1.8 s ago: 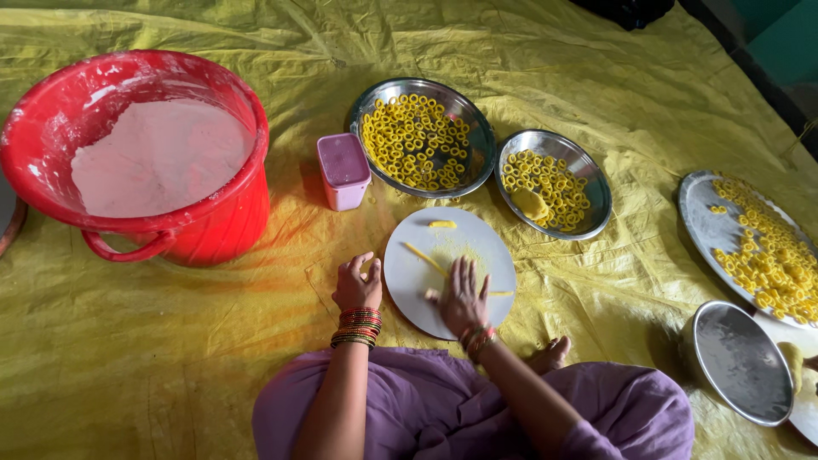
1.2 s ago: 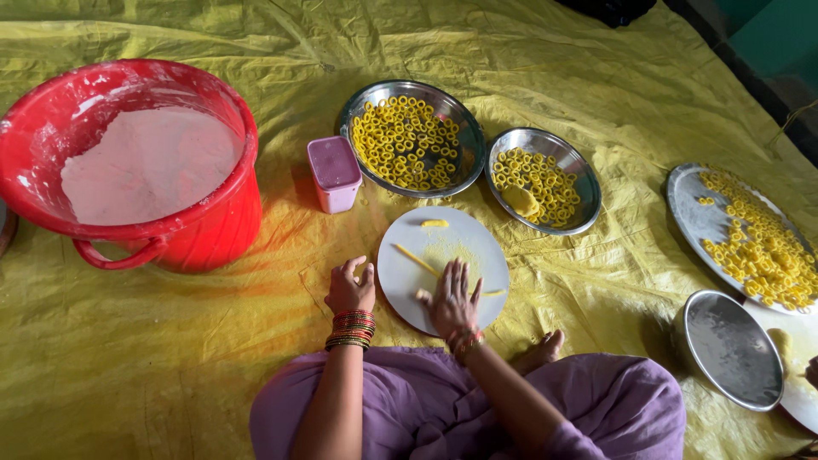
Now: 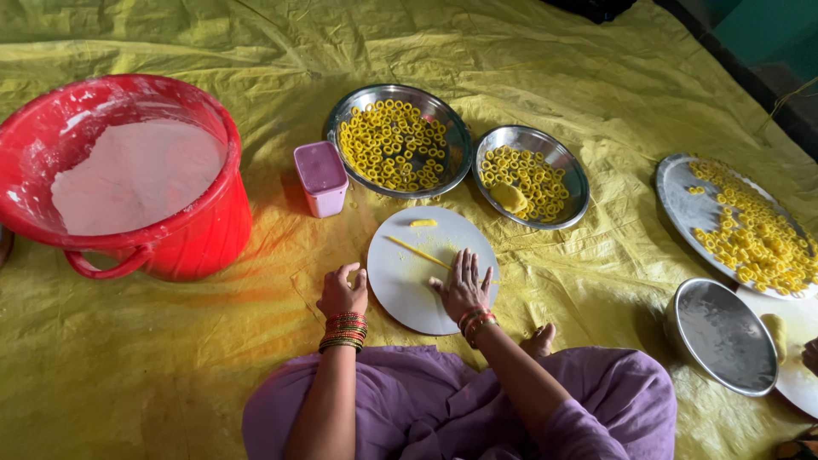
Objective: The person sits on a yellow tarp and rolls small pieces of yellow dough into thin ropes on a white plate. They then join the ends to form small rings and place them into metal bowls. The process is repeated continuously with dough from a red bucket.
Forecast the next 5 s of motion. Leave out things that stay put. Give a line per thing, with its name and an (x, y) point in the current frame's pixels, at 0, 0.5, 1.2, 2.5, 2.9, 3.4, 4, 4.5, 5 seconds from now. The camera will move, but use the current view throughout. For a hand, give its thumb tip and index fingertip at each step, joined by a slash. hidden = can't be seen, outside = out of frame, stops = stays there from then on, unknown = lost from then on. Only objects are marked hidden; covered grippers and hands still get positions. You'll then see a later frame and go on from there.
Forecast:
long yellow dough rope: (438, 262) (428, 282) (430, 269) (435, 293) (439, 297) (463, 300) (452, 278) stops
left hand: (364, 272)/(355, 267) (367, 271)/(357, 264) (367, 273)/(355, 265) (370, 275)/(372, 266) (369, 285)/(370, 282) (417, 296)/(414, 285) (414, 283)/(412, 273) (418, 290)/(426, 269) (419, 291)/(427, 262)
right hand: (429, 279)/(461, 251) (404, 328)/(433, 284) (394, 281)/(425, 247) (431, 338)/(445, 297) (434, 312)/(438, 290) (416, 317)/(416, 298) (422, 307)/(421, 296) (429, 298)/(423, 292) (431, 299)/(425, 292)

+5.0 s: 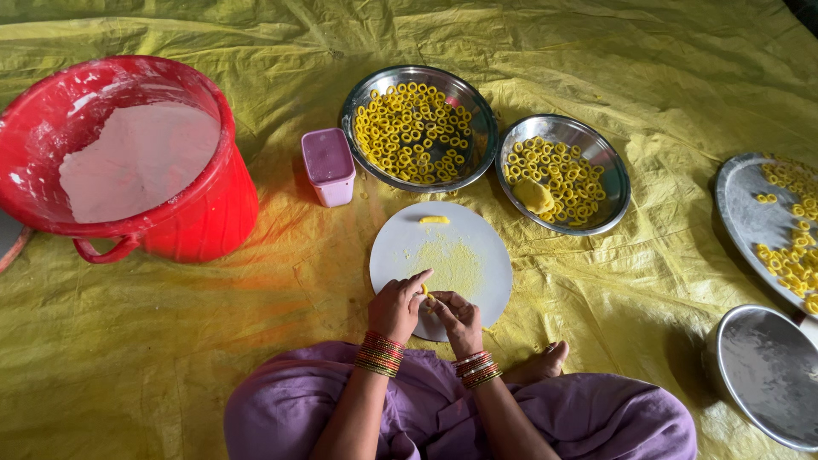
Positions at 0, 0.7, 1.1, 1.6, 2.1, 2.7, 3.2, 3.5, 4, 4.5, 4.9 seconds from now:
long yellow dough rope: (429, 299) (427, 300) (435, 309) (423, 312) (423, 312) (423, 312) (426, 323) (421, 292) (423, 285) (413, 284) (412, 295)
small yellow dough ring: hidden hidden (419, 287) (425, 292) (425, 304) (483, 274) hidden hidden hidden hidden hidden
left hand: (419, 295)/(430, 265) (422, 294)/(430, 266) (415, 289)/(409, 264) (421, 293)/(417, 270) (417, 292)/(426, 283) (419, 296)/(421, 288) (407, 288)/(416, 271) (400, 290)/(407, 266) (399, 280)/(406, 262) (400, 282)/(410, 261) (400, 282)/(403, 275)
right hand: (435, 303)/(430, 294) (435, 303)/(432, 294) (444, 296)/(445, 287) (442, 297)/(445, 281) (442, 302)/(431, 299) (491, 271)/(488, 265) (455, 280)/(459, 269) (423, 283)/(430, 273) (422, 283)/(426, 272) (417, 287)/(417, 275) (422, 297)/(422, 272)

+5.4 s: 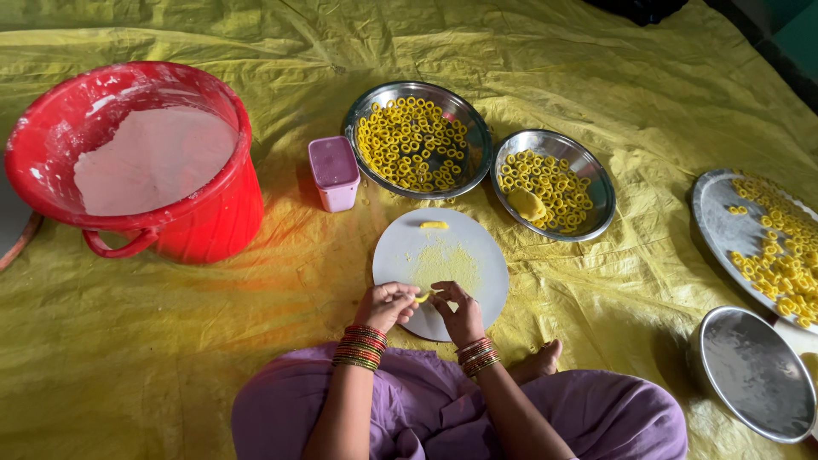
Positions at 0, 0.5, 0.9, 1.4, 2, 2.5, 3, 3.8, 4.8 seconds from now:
long yellow dough rope: (426, 295) (423, 288) (430, 289) (430, 289) (442, 296) (442, 296) (442, 296) (442, 296) (446, 291)
small yellow dough ring: hidden hidden hidden hidden (414, 286) (425, 284) (425, 290) (486, 225) (485, 217)
left hand: (411, 295)/(417, 292) (411, 279)/(416, 269) (422, 288)/(422, 270) (418, 290)/(426, 266) (421, 293)/(413, 271) (421, 289)/(418, 273) (416, 288)/(419, 271) (421, 292)/(422, 288) (419, 289)/(415, 288)
right hand: (434, 301)/(435, 287) (423, 305)/(423, 294) (431, 298)/(429, 292) (434, 295)/(431, 290) (432, 289)/(440, 276) (439, 283)/(432, 272) (434, 290)/(427, 287) (477, 297)/(479, 280) (485, 223)/(483, 216)

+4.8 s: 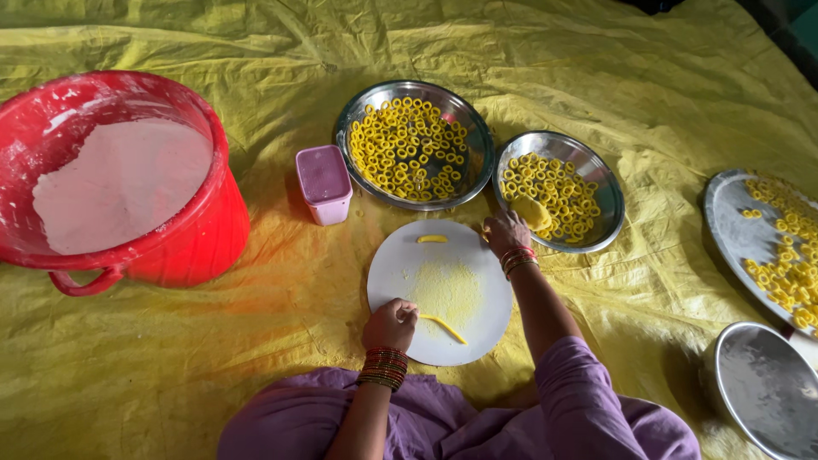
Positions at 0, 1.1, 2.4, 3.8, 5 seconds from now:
small yellow dough ring: hidden hidden hidden (424, 309) (547, 220)
left hand: (416, 311)/(412, 309) (422, 317)/(424, 308) (426, 323)/(432, 299) (422, 316)/(414, 290) (426, 312)/(422, 299)
right hand: (486, 234)/(484, 227) (439, 341)/(441, 325) (442, 321)/(434, 318) (441, 320)/(440, 303) (544, 223)/(560, 210)

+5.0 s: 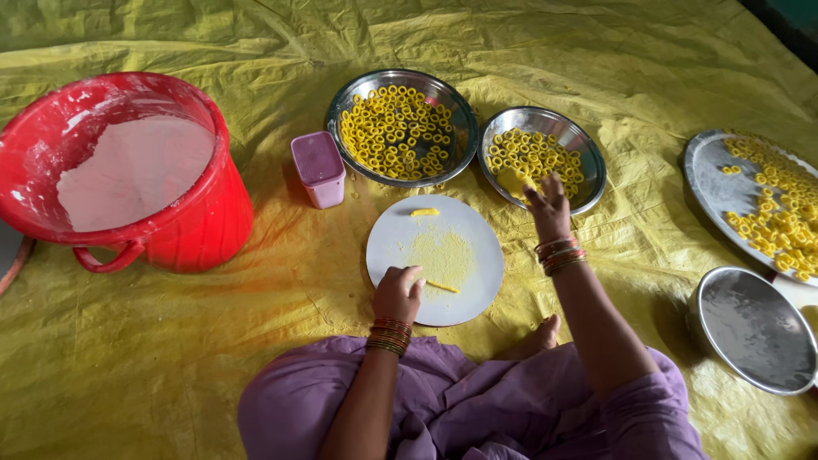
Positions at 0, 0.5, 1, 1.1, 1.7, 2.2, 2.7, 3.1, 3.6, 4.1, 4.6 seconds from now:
left hand: (422, 280)/(417, 268) (425, 288)/(427, 290) (426, 294)/(429, 292) (430, 288)/(433, 284) (428, 275)/(428, 266) (428, 288)/(444, 267) (432, 286)/(445, 267) (433, 289)/(445, 266) (435, 282)/(428, 258) stops
right hand: (527, 188)/(542, 175) (453, 293)/(453, 276) (449, 287)/(449, 281) (452, 282)/(449, 276) (448, 282)/(441, 280) (452, 281)/(442, 284) (454, 282)/(445, 273) (451, 285)/(446, 264) (458, 280)/(446, 265) (450, 278)/(439, 273) (447, 282)/(442, 279)

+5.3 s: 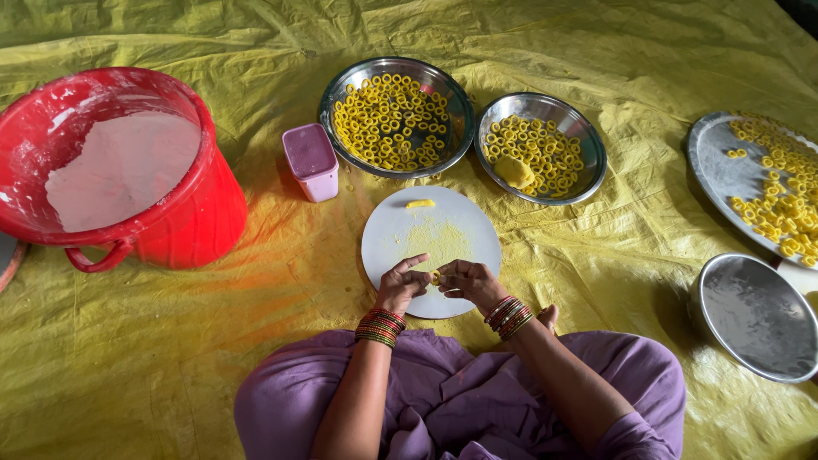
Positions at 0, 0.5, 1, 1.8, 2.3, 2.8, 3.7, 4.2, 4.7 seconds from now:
long yellow dough rope: (435, 276) (434, 272) (440, 269) (497, 206) (504, 210) (476, 225) (523, 187) hidden hidden
left hand: (430, 277)/(428, 257) (430, 274)/(425, 255) (421, 265)/(421, 254) (419, 270)/(416, 263) stops
right hand: (443, 278)/(439, 274) (444, 273)/(440, 273) (452, 268)/(448, 264) (522, 211)/(518, 207) (502, 213)/(502, 211) (494, 219)/(488, 221) (568, 189)/(555, 200) (559, 155)/(558, 147) (415, 213)/(412, 204)

